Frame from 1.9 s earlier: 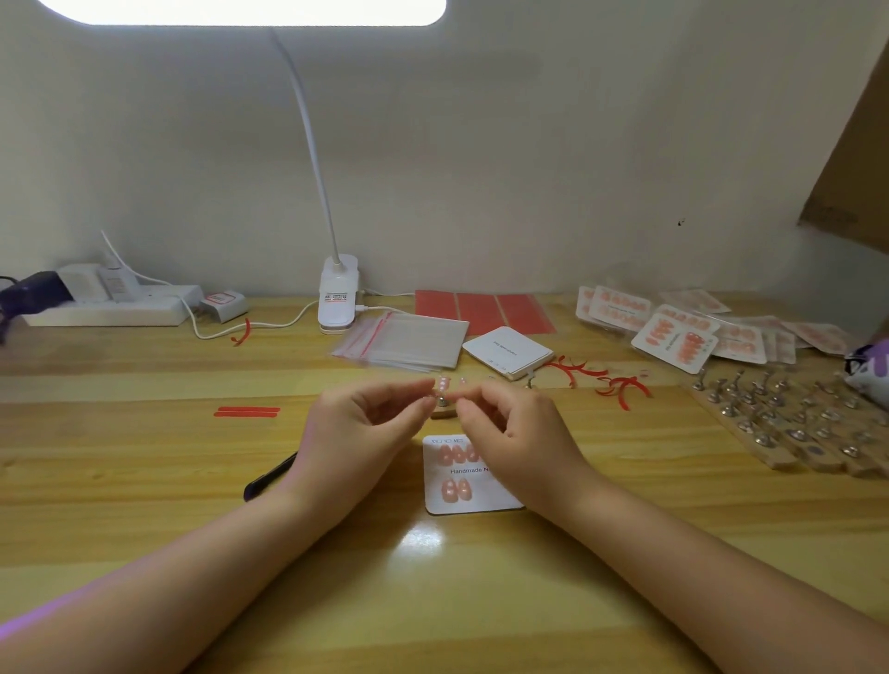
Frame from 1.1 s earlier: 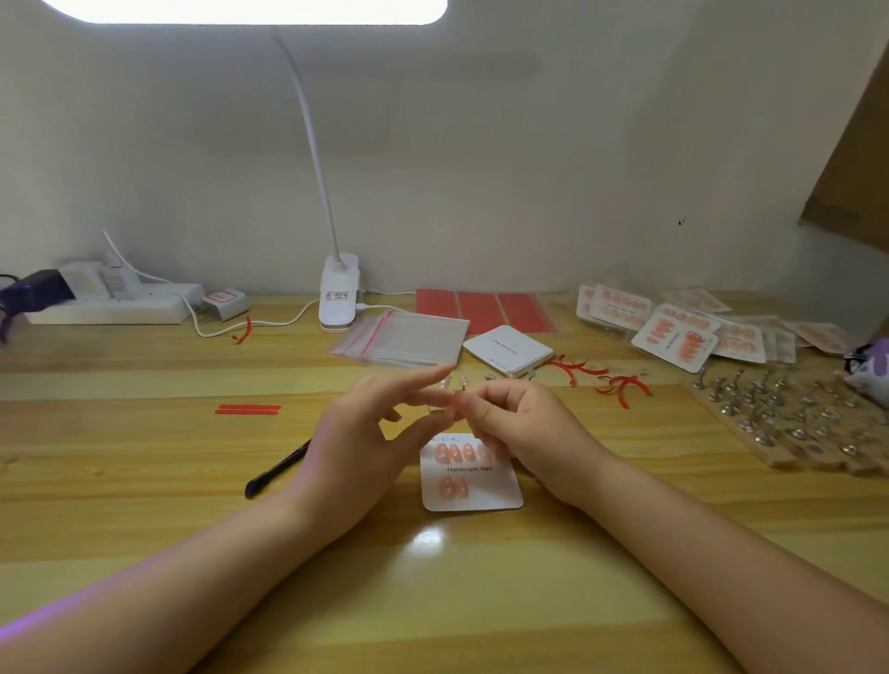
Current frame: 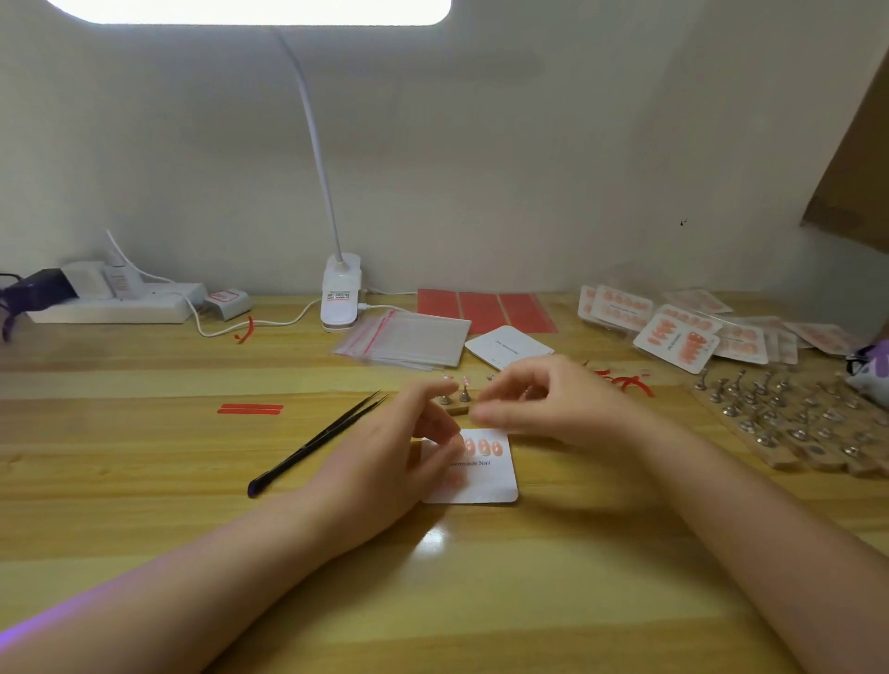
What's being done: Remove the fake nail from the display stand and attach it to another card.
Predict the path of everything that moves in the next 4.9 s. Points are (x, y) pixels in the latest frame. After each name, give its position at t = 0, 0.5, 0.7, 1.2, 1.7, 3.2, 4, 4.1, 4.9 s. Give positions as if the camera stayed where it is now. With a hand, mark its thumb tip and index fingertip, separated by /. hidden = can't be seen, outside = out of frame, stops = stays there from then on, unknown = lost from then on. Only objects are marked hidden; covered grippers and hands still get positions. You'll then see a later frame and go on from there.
white nail display card: (469, 467) (461, 442) (458, 378) (433, 306) (443, 309) (443, 316) (452, 328) (453, 333) (479, 453)
pink fake nail: hidden (428, 403) (430, 375) (412, 314) (429, 322) hidden (452, 354) (453, 359) (483, 469)
left hand: (455, 446)/(465, 386) (437, 410)/(415, 347) (435, 380)/(407, 330) (418, 333)/(379, 258) (429, 325)/(415, 293) (421, 338)/(444, 296) (440, 355)/(394, 284) (443, 359)/(396, 289) (471, 444)/(460, 446)
right hand: (466, 417)/(474, 403) (469, 483)/(468, 396) (465, 430)/(473, 331) (471, 330)/(451, 313) (472, 321)/(452, 322) (466, 319)/(442, 317) (455, 351)/(455, 330) (454, 358)/(456, 333) (500, 372)/(522, 406)

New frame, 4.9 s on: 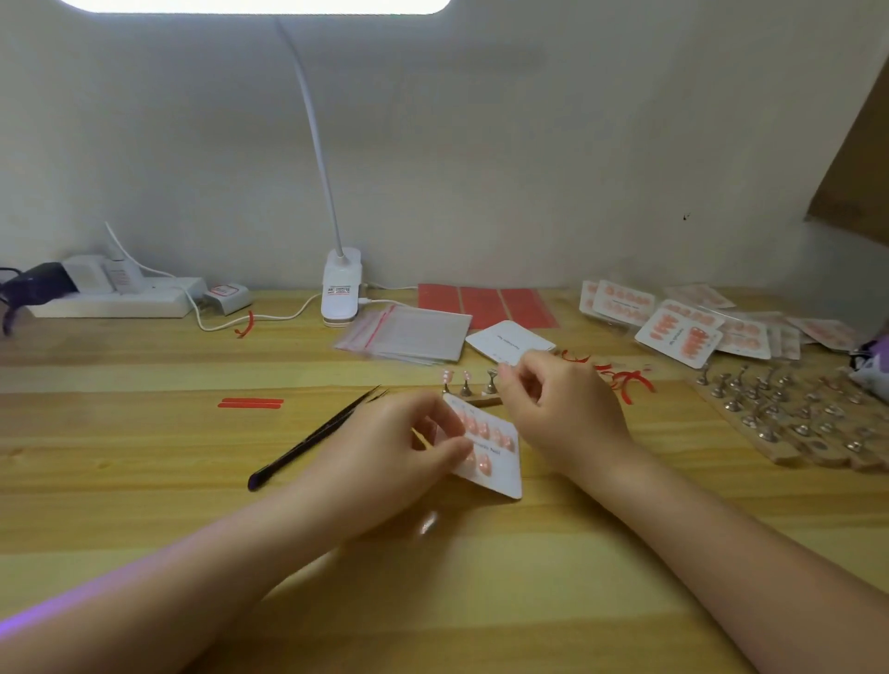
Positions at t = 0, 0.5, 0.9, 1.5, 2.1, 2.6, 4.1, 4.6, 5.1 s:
pink fake nail: (447, 375) (447, 375) (447, 375) (464, 383) (443, 400) (447, 396) (467, 390) (439, 398) (436, 388)
small metal nail holder: (446, 388) (446, 388) (446, 388) (465, 398) (460, 400) (455, 401) (470, 404) (450, 407) (447, 400)
wooden display stand base: (485, 399) (485, 399) (477, 405) (469, 410) stops
left hand: (471, 438)/(461, 440) (447, 416)/(430, 380) (463, 434)/(453, 362) (443, 405)/(437, 348) (451, 411)/(447, 357) (442, 403)/(441, 357) (462, 427)/(451, 351) (452, 415)/(445, 349) (430, 387)/(428, 342)
right hand: (501, 366)/(522, 400) (485, 387)/(488, 400) (479, 384)/(483, 395) (480, 384)/(479, 390) (456, 406)/(459, 414) (459, 404)/(460, 412) (469, 389)/(468, 402) (454, 407)/(448, 403) (459, 404)/(454, 407)

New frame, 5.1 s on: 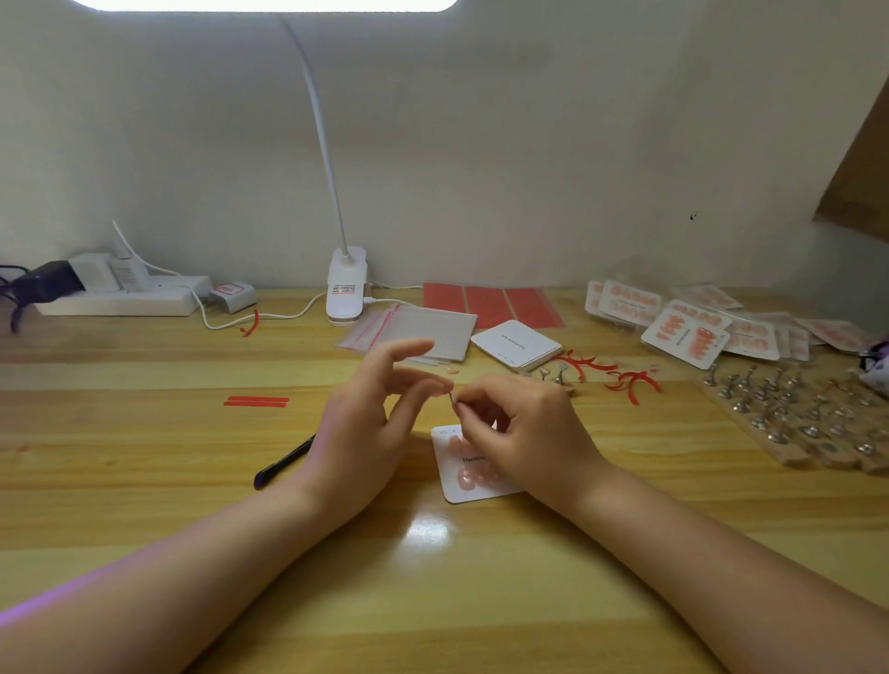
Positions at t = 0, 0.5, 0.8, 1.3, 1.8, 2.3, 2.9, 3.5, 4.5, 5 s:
white nail display card: (479, 463) (479, 463) (479, 463) (479, 463) (479, 463) (479, 463) (477, 458) (471, 448) (446, 344) (448, 345)
pink fake nail: (492, 474) (492, 474) (492, 474) (492, 474) (492, 474) (492, 474) (485, 472) (480, 469) (446, 370) (449, 368)
pink fake nail: (447, 386) (445, 386) (443, 389) (454, 404) (455, 382) (451, 389) (445, 418) (449, 416) (439, 335) (439, 336)
small metal nail holder: (453, 399) (476, 389) (484, 392) hidden hidden hidden (482, 396) stops
left hand: (436, 386)/(434, 341) (443, 395)/(433, 344) (450, 399)/(435, 342) (456, 409)/(436, 353) (454, 403)/(441, 336) (453, 404)/(441, 338) (449, 417)/(438, 353) (458, 422)/(435, 370) (442, 343)/(424, 295) (443, 339)/(426, 261)
right hand: (465, 403)/(460, 407) (472, 392)/(471, 404) (475, 394)/(482, 415) (436, 420)/(433, 402) (451, 392)/(442, 391) (462, 371)/(458, 415) (496, 488)/(497, 413) (489, 488)/(494, 404) (484, 362)/(473, 372) (485, 352)/(472, 366)

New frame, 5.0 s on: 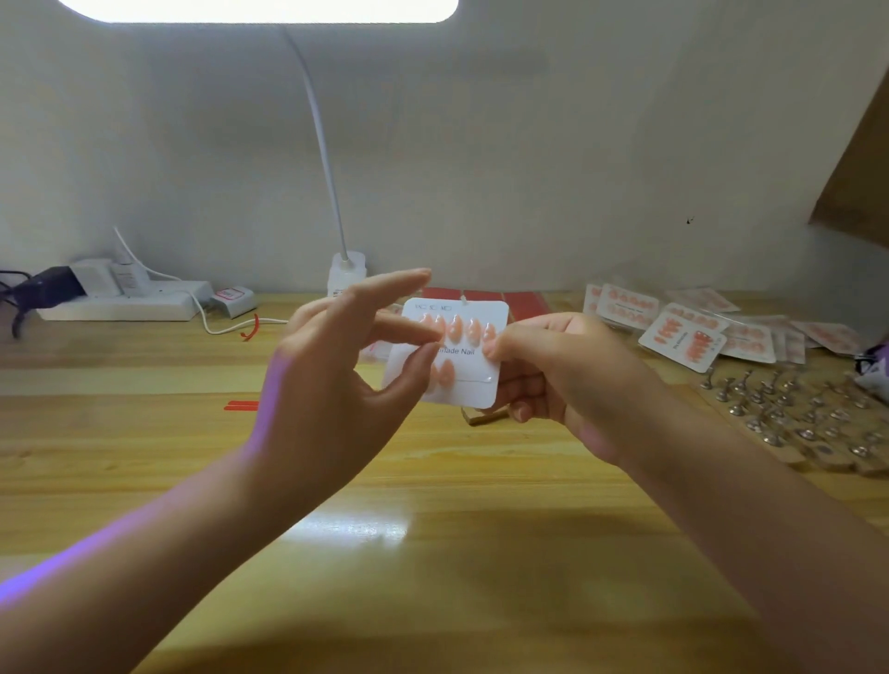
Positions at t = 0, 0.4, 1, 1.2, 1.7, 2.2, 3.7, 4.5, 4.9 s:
white nail display card: (446, 352) (446, 351) (454, 352) (456, 350) (458, 339) (445, 371) (438, 386) stops
pink fake nail: (447, 374) (446, 379) (453, 373) (455, 371) (460, 367) (452, 395) hidden (434, 405) (438, 403)
pink fake nail: (438, 342) (449, 348) (464, 367) (465, 369) (480, 369) (472, 392) hidden (451, 406) (451, 402)
left hand: (442, 344)/(425, 268) (455, 347)/(437, 281) (458, 352)/(451, 286) (464, 358)/(459, 299) (438, 342)/(391, 288) (437, 387)/(398, 340) (446, 407)/(436, 360) (453, 411)/(449, 362) (445, 406)/(439, 362)
right hand: (484, 357)/(471, 371) (480, 355)/(466, 372) (482, 349)/(465, 363) (482, 349)/(465, 363) (491, 341)/(479, 354) (467, 390)/(454, 388) (458, 390)/(430, 419) (459, 389)/(435, 410) (458, 390)/(427, 411)

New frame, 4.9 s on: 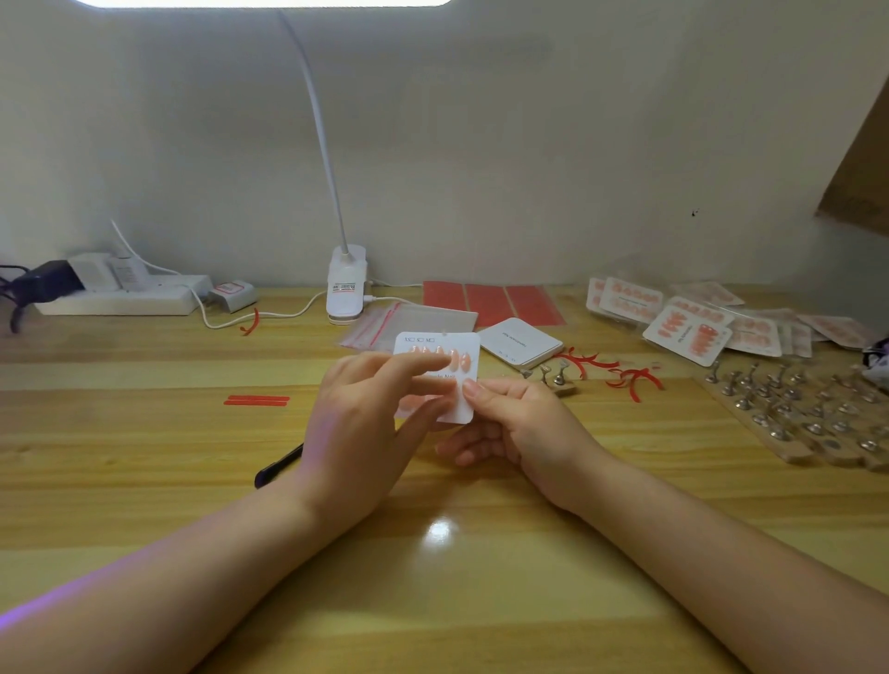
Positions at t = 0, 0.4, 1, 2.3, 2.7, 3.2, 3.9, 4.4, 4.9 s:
pink fake nail: (453, 396) (453, 391) (468, 392) (465, 394) hidden hidden (461, 390) (463, 389) (472, 392)
left hand: (447, 400)/(441, 355) (460, 397)/(447, 350) (435, 382)/(402, 306) (431, 381)/(418, 329) (457, 404)/(450, 346) (447, 392)/(441, 343) (435, 374)/(394, 309) (429, 372)/(393, 325) (441, 380)/(403, 329)
right hand: (461, 384)/(429, 406) (462, 380)/(434, 400) (462, 383)/(440, 395) (476, 368)/(444, 393) (467, 376)/(438, 416) (465, 375)/(433, 405) (470, 364)/(439, 389) (455, 383)/(451, 405) (466, 378)/(458, 401)

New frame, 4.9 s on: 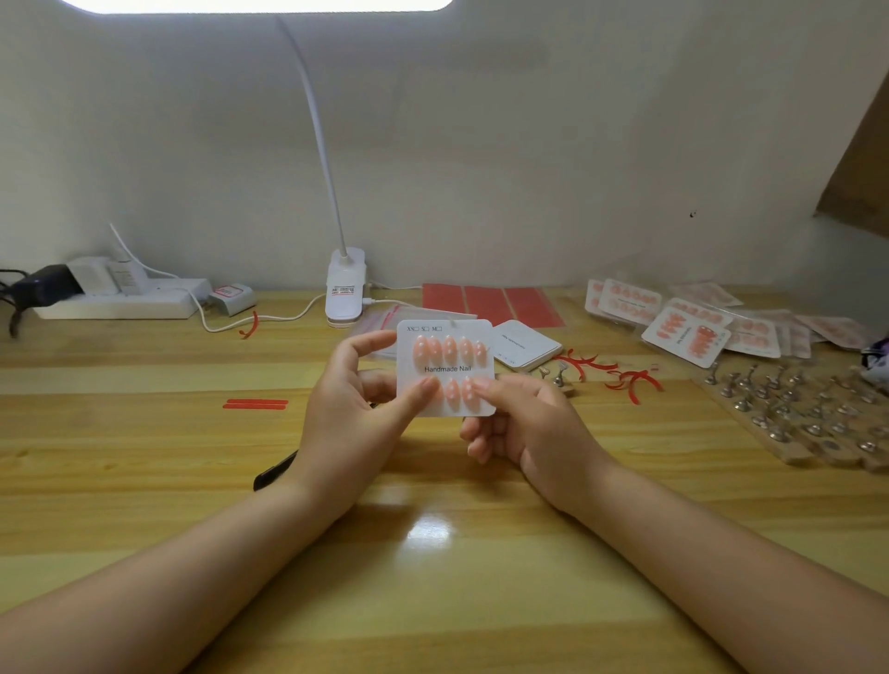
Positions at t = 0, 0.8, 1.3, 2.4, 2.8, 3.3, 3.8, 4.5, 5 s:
white nail display card: (446, 368) (446, 377) (494, 477) (470, 468) stops
pink fake nail: (451, 393) (452, 400) (492, 495) (476, 483) stops
pink fake nail: (471, 395) (470, 403) (510, 503) (494, 486) stops
pink fake nail: hidden hidden (502, 383) (462, 393) (455, 397) (389, 350) (428, 392) (439, 379) (448, 386)
small metal nail holder: hidden hidden (501, 394) (466, 401) (467, 398) (468, 395) (500, 389) hidden hidden
left hand: (439, 383)/(401, 332) (430, 381)/(427, 384) (492, 448)/(470, 458) (475, 415)/(462, 358) (448, 399)/(446, 364) (386, 342)/(365, 327) (427, 384)/(415, 366) (443, 379)/(423, 335) (445, 390)/(432, 337)
right hand: (465, 382)/(456, 404) (499, 340)/(472, 389) (517, 375)/(529, 404) (469, 398)/(466, 397) (459, 408)/(460, 408) (468, 397)/(466, 397) (497, 381)/(503, 395) (437, 391)/(442, 406) (442, 391)/(442, 404)

